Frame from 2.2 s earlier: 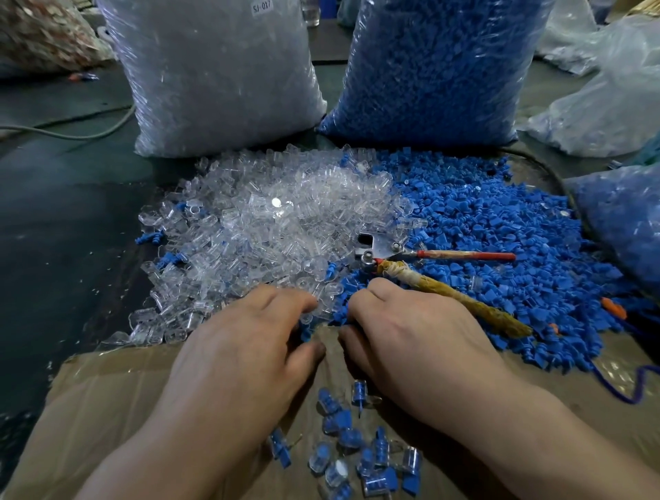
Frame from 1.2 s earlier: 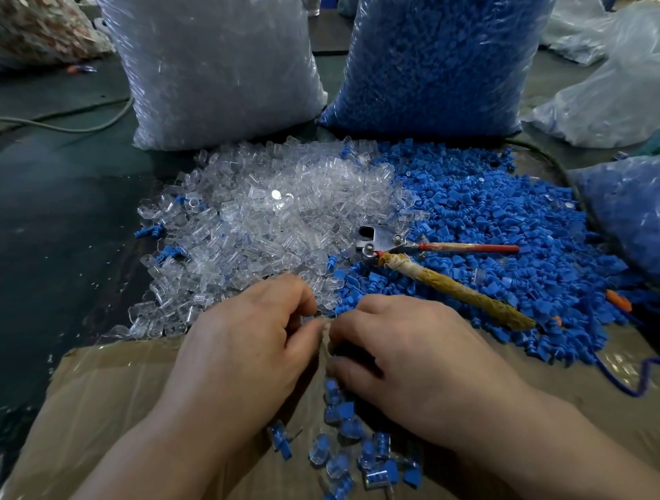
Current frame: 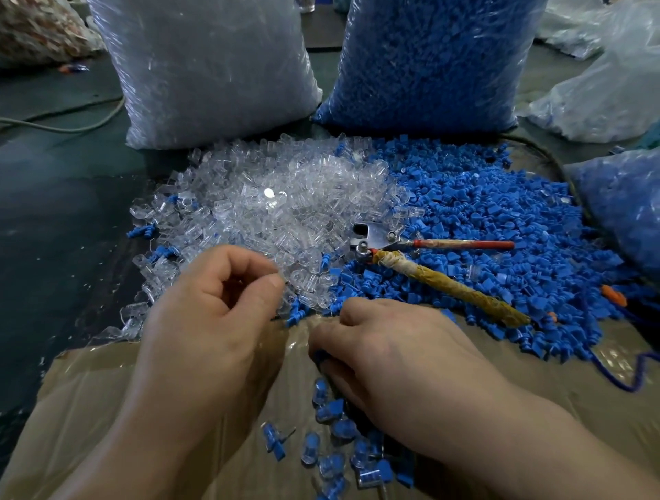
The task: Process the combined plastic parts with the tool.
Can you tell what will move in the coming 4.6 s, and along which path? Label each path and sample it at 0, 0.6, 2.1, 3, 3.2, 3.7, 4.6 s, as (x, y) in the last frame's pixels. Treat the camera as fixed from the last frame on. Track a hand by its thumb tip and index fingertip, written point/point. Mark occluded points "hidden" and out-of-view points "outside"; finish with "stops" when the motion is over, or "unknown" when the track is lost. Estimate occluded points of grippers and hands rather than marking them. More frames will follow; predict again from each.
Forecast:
metal pliers with red and yellow handles: (416, 257) (416, 257) (395, 242) (389, 284) (399, 261) (400, 252) (400, 252)
small blue and clear plastic part: hidden (322, 304) (296, 282) (292, 276) (306, 298) (322, 309) hidden
left hand: (281, 280)/(280, 267) (332, 309)/(313, 307) (297, 289)/(295, 278) (288, 289)/(293, 271) (298, 304)/(304, 291) (320, 308)/(322, 289) (315, 366)/(321, 354)
right hand: (311, 350)/(301, 336) (332, 307)/(317, 289) (394, 282)/(390, 241) (388, 319)/(375, 268) (387, 290)/(400, 236) (328, 314)/(336, 308) (349, 310)/(382, 314)

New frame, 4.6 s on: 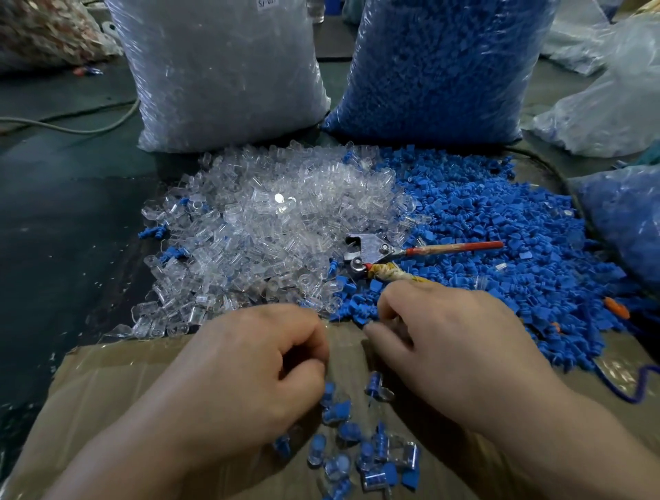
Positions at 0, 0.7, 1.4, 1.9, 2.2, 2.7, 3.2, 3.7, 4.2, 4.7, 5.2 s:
metal pliers with red and yellow handles: (412, 264) (412, 264) (412, 264) (412, 264) (412, 264) (412, 264) (412, 264) (412, 264) (412, 261) (392, 290) (394, 295)
small blue and clear plastic part: hidden hidden hidden hidden (353, 277) (346, 281) (334, 298) (331, 301) (325, 298) (304, 274) (308, 276)
left hand: (322, 367)/(328, 356) (341, 330)/(335, 300) (328, 317)/(327, 310) (311, 299)/(313, 308) (288, 274)/(296, 272) (314, 283)/(298, 268) (344, 307)/(336, 295) (331, 331)/(332, 298) (324, 324)/(329, 299) (301, 291)/(299, 275) (310, 299)/(301, 272)
right hand: (357, 313)/(388, 319) (350, 312)/(347, 309) (335, 306)/(341, 312) (330, 290)/(338, 289) (344, 283)/(345, 276) (347, 296)/(338, 273) (345, 299)/(332, 290) (374, 293)/(382, 214) (405, 278)/(414, 241) (387, 320)/(382, 276) (385, 326)/(378, 287)

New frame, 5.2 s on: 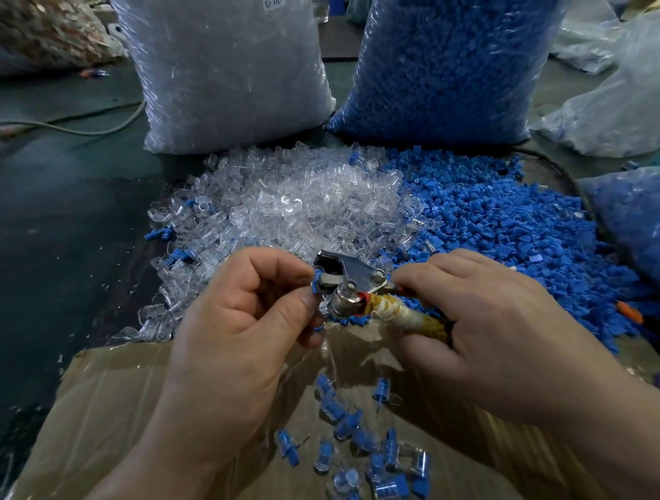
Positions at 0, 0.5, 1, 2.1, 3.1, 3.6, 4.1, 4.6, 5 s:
metal pliers with red and yellow handles: (404, 302) (410, 280) (418, 276) stops
small blue and clear plastic part: (317, 281) (329, 312) (346, 310) (311, 329) hidden hidden hidden hidden hidden
small blue and clear plastic part: hidden hidden hidden hidden hidden hidden (375, 289) (388, 272) (344, 306)
left hand: (319, 305)/(309, 278) (319, 315)/(327, 304) (345, 306)/(350, 303) (341, 338)/(322, 327) (312, 299)/(306, 306) (302, 294)/(311, 282) (315, 278)/(313, 286) (329, 311)/(333, 290) (355, 317)/(342, 295)
right hand: (395, 333)/(386, 292) (388, 305)/(405, 252) (356, 314)/(360, 314) (345, 350)/(374, 350) (343, 305)/(368, 310) (355, 292)/(357, 290) (380, 287)/(361, 291) (396, 275)/(371, 277) (358, 305)/(349, 303)

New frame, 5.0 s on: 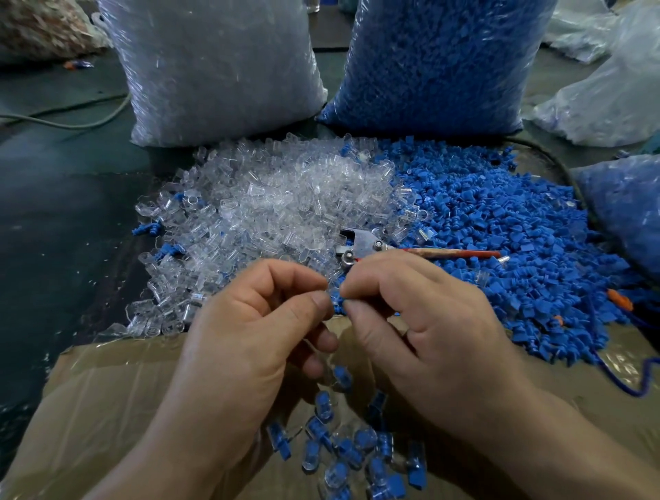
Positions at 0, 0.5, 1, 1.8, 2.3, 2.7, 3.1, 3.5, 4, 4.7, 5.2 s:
metal pliers with red and yellow handles: (409, 254) (409, 254) (407, 269) (390, 286) (394, 288) (398, 296) (411, 261) (383, 261) (419, 262) stops
small blue and clear plastic part: (336, 297) (336, 298) (321, 299) (302, 274) (306, 273) (310, 278) (318, 306) (325, 300) (339, 304) hidden hidden
left hand: (347, 308)/(335, 287) (356, 330)/(340, 301) (318, 310)/(320, 298) (306, 288)/(298, 272) (309, 305)/(311, 274) (307, 303)/(311, 283) (310, 309)/(315, 300) (324, 301)/(328, 286) (330, 284)/(332, 307) (345, 389)/(351, 378) (333, 324)/(337, 283)
right hand: (350, 296)/(342, 295) (350, 298)/(340, 291) (391, 296)/(403, 235) (404, 316)/(383, 263) (394, 317)/(380, 258) (390, 320)/(383, 268) (391, 286)/(407, 235) (360, 290)/(373, 269) (343, 301)/(363, 322) (355, 348)/(387, 342) (324, 310)/(331, 294)

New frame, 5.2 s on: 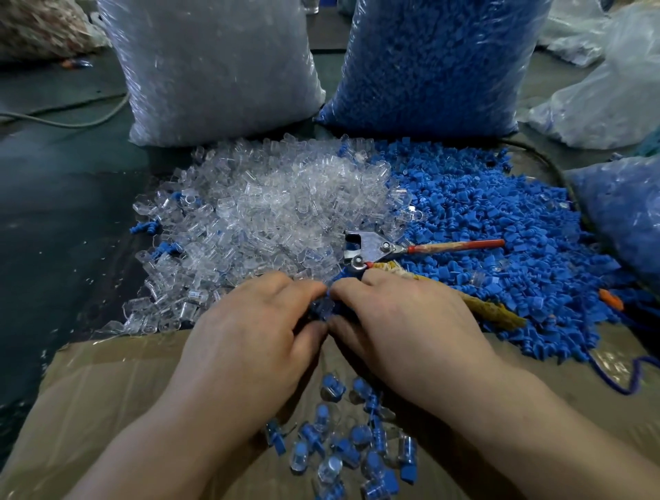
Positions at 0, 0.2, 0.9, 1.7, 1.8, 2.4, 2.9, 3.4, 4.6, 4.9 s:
metal pliers with red and yellow handles: (412, 262) (412, 262) (412, 262) (412, 262) (412, 262) (412, 262) (412, 257) (393, 285) (396, 259) (402, 265)
small blue and clear plastic part: hidden hidden hidden (337, 291) (336, 290) (321, 293) (318, 291) (307, 275) (321, 295) (335, 290)
left hand: (328, 321)/(332, 281) (329, 319)/(335, 287) (311, 284)/(319, 262) (324, 305)/(327, 288) (323, 304)/(333, 287) (322, 308)/(323, 283) (313, 300)/(319, 280) (302, 293)/(305, 269) (316, 297)/(322, 282) (323, 297)/(345, 284)
right hand: (319, 307)/(326, 291) (329, 311)/(326, 298) (332, 289)/(332, 272) (346, 291)/(342, 285) (347, 295)/(345, 283) (373, 292)/(368, 222) (400, 273)/(408, 236) (385, 313)/(379, 262) (374, 280)/(387, 233) (339, 291)/(352, 288)

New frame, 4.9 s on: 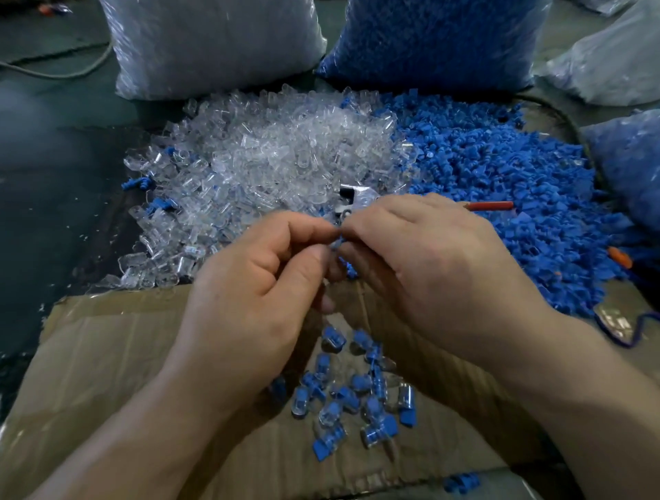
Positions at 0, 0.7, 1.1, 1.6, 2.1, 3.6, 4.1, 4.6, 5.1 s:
small blue and clear plastic part: (336, 242) (356, 265) (345, 319) hidden hidden hidden hidden hidden hidden
left hand: (323, 249)/(347, 235) (351, 271)/(356, 257) (342, 319)/(345, 312) unknown
right hand: (340, 244)/(354, 243) (354, 245)/(374, 288) (429, 295)/(452, 323) unknown

